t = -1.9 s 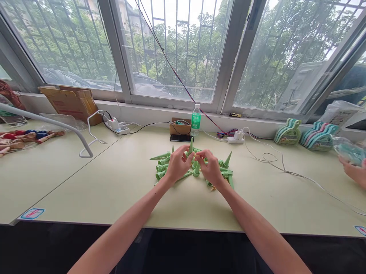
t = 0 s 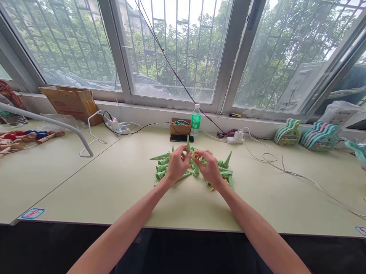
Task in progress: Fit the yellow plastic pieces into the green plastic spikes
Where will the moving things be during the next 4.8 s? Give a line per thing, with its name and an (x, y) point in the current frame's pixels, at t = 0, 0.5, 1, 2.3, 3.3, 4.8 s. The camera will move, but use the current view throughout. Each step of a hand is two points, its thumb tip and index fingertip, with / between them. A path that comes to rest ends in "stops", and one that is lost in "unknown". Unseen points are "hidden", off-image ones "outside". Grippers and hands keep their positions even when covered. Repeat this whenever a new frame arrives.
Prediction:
green plastic spike: (188, 146) (189, 146) (190, 147) (192, 150) (195, 151) (196, 151)
right hand: (194, 158)/(192, 154) (195, 158)/(192, 155) (195, 159)/(192, 156) (196, 157)/(193, 157) (199, 155)/(194, 159) (204, 151)/(201, 155)

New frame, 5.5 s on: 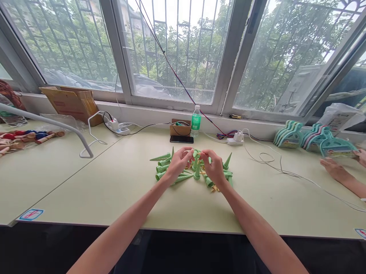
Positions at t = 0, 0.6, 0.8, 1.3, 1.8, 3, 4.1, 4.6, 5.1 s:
left hand: (195, 150)/(195, 150) (197, 154)/(197, 147) (197, 155)/(197, 147) (199, 157)/(198, 147) (197, 157)/(199, 146) (195, 155)/(198, 147) (197, 154)/(195, 148) (189, 146)/(194, 166) (191, 146)/(194, 168)

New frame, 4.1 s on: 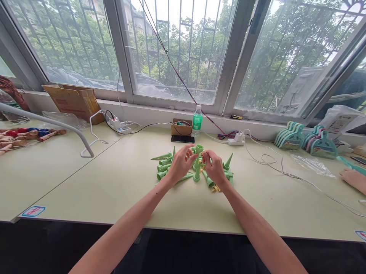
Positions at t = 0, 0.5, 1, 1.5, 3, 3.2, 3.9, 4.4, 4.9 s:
left hand: (198, 154)/(196, 147) (190, 146)/(195, 166) (192, 146)/(195, 168) (193, 148)/(197, 167) (200, 161)/(200, 157) (199, 162)/(201, 157) (196, 158)/(200, 150) (195, 148)/(195, 156) (197, 150)/(195, 156)

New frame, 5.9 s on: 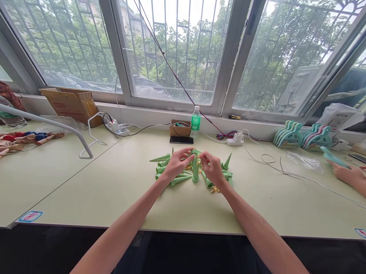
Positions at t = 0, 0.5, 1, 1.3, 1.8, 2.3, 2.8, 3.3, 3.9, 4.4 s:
left hand: (196, 156)/(195, 150) (196, 157)/(198, 152) (197, 158)/(196, 149) (199, 159)/(197, 150) (192, 148)/(190, 169) (193, 149)/(193, 166) (194, 150)/(194, 166) (197, 154)/(193, 161) (197, 156)/(194, 160) (197, 157)/(197, 156)

